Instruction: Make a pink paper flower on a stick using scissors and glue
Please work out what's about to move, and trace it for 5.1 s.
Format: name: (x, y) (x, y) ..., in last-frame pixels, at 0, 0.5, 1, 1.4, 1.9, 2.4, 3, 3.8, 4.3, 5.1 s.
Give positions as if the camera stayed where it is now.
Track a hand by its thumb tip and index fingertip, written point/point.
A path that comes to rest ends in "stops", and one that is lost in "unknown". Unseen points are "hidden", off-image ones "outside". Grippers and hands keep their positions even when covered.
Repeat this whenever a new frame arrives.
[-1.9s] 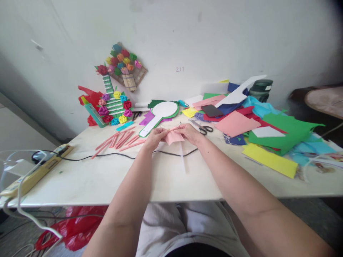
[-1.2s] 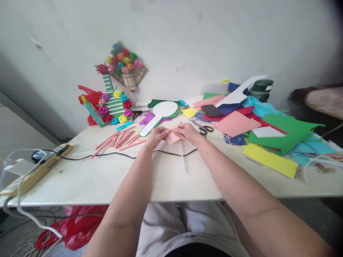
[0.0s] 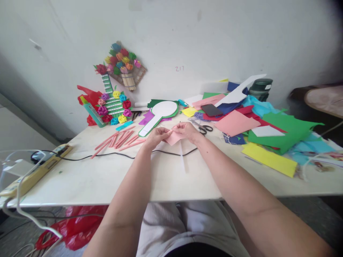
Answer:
left hand: (173, 133)/(171, 135) (171, 131)/(171, 132) (170, 131)/(171, 128) (169, 131)/(170, 128) (170, 132)/(170, 130) (167, 129)/(169, 130) (168, 130)/(169, 132) (171, 135)/(171, 139) (173, 136)/(171, 140) (169, 133)/(169, 134)
right hand: (172, 131)/(174, 130) (173, 129)/(174, 129) (173, 128)/(172, 127) (174, 128)/(173, 127) (173, 128)/(175, 127) (173, 129)/(174, 128) (174, 129)/(175, 127) (172, 134)/(171, 131) (172, 131)/(170, 128) (179, 123)/(178, 124)

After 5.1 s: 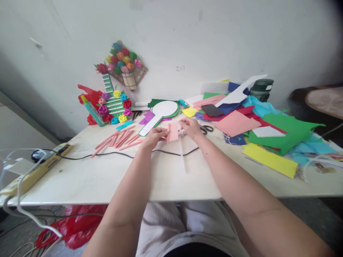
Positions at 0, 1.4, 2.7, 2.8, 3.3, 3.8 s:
pink paper piece, partly rolled: (173, 132) (165, 126) stops
white hot glue gun with glue stick: (181, 134) (191, 115) (184, 120) stops
left hand: (170, 133)/(169, 134) (163, 128)/(161, 129) stops
right hand: (180, 123)/(179, 124) (183, 121)/(185, 122) (176, 126)/(184, 131) (176, 126)/(184, 131) (177, 125)/(184, 129) (177, 126)/(181, 130)

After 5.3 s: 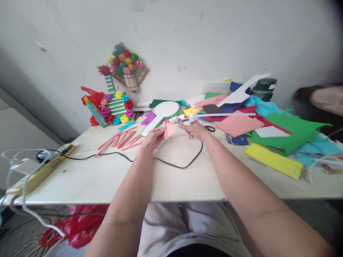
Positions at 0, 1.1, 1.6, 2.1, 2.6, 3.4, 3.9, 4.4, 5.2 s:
right hand: (178, 126)/(186, 130) (178, 126)/(182, 125) (181, 127)/(183, 118) (181, 125)/(184, 117) (182, 125)/(184, 116) (181, 119)/(184, 125) (175, 123)/(180, 129) stops

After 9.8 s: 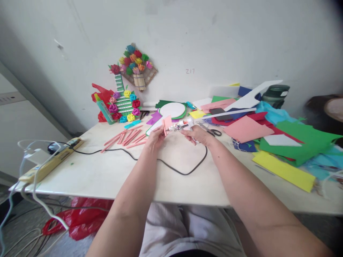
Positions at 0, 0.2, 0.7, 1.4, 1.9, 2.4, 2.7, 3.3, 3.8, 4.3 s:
left hand: (164, 127)/(164, 126) (164, 127)/(164, 125) (164, 126)/(163, 125) (163, 126)/(163, 125) (163, 126)/(162, 125) (163, 126)/(162, 125) (162, 126)/(162, 125) (162, 124)/(161, 124) (158, 124)/(157, 123) (164, 125)/(164, 124)
right hand: (180, 132)/(187, 137) (180, 132)/(188, 137) (180, 134)/(189, 138) (181, 134)/(191, 138) (180, 135)/(189, 137) (180, 135)/(187, 138) (179, 136)/(186, 138) (178, 136)/(185, 138) (187, 129)/(192, 128) (189, 134)/(189, 129)

